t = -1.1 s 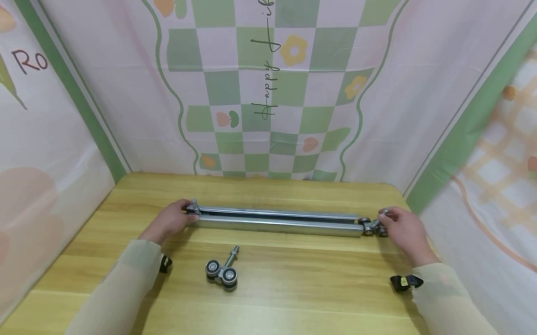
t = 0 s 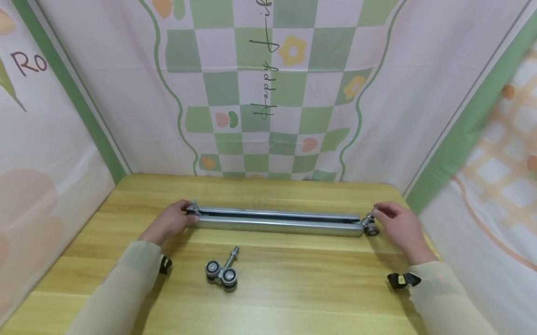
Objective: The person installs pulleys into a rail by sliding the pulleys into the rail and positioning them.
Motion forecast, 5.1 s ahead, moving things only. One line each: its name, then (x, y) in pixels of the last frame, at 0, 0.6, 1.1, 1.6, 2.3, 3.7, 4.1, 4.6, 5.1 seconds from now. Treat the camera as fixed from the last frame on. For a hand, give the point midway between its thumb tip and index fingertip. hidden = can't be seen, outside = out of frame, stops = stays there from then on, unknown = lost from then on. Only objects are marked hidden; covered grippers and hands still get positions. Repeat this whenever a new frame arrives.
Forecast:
metal four-wheel pulley with bolt: (367, 223) (359, 221) (357, 221) (347, 219) (329, 218) (304, 217) (297, 217) (289, 216) (281, 216)
right hand: (385, 207) (376, 207) (373, 207) (363, 207) (345, 207) (317, 205) (309, 206) (300, 205) (291, 205)

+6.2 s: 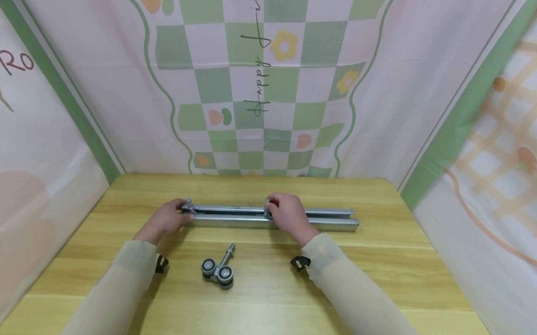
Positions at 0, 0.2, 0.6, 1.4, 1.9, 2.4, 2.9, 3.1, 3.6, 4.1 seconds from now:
right hand: (277, 202) (276, 202) (273, 197) (243, 241) (243, 249) (244, 244) (242, 241) (241, 240) (241, 240) (237, 247)

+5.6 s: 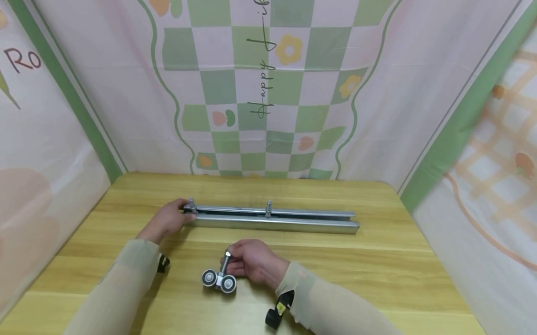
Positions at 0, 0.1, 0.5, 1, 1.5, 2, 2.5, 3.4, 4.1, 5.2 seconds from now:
metal four-wheel pulley with bolt: (221, 276) (223, 275) (233, 269) (244, 266) (244, 266) (249, 266) (264, 265) (294, 262) (313, 261) (335, 258)
right hand: (238, 250) (240, 249) (248, 242) (253, 245) (256, 257) (259, 258) (275, 256) (307, 252) (326, 250) (348, 245)

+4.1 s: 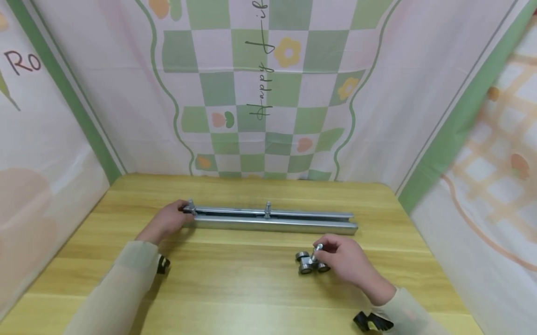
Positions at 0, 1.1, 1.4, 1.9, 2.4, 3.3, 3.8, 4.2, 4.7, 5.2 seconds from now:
metal four-wheel pulley with bolt: (312, 262) (333, 259) (340, 258) (357, 255) (367, 251) (385, 234) (380, 227) (371, 224) (363, 223) (357, 221)
right hand: (325, 250) (347, 245) (353, 244) (371, 242) (383, 236) (401, 219) (396, 211) (386, 209) (378, 208) (370, 208)

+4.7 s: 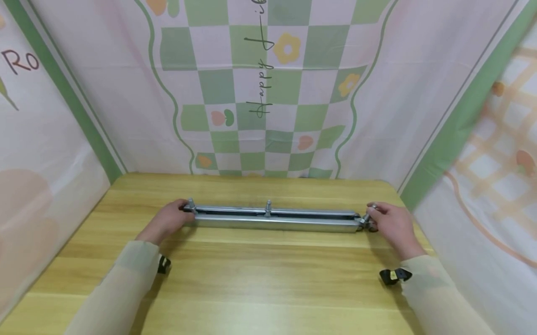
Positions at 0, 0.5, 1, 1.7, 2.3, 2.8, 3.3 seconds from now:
metal four-wheel pulley with bolt: (365, 221) (358, 219) (354, 218) (347, 217) stops
right hand: (380, 207) (371, 207) (370, 202) (364, 204) (360, 205) stops

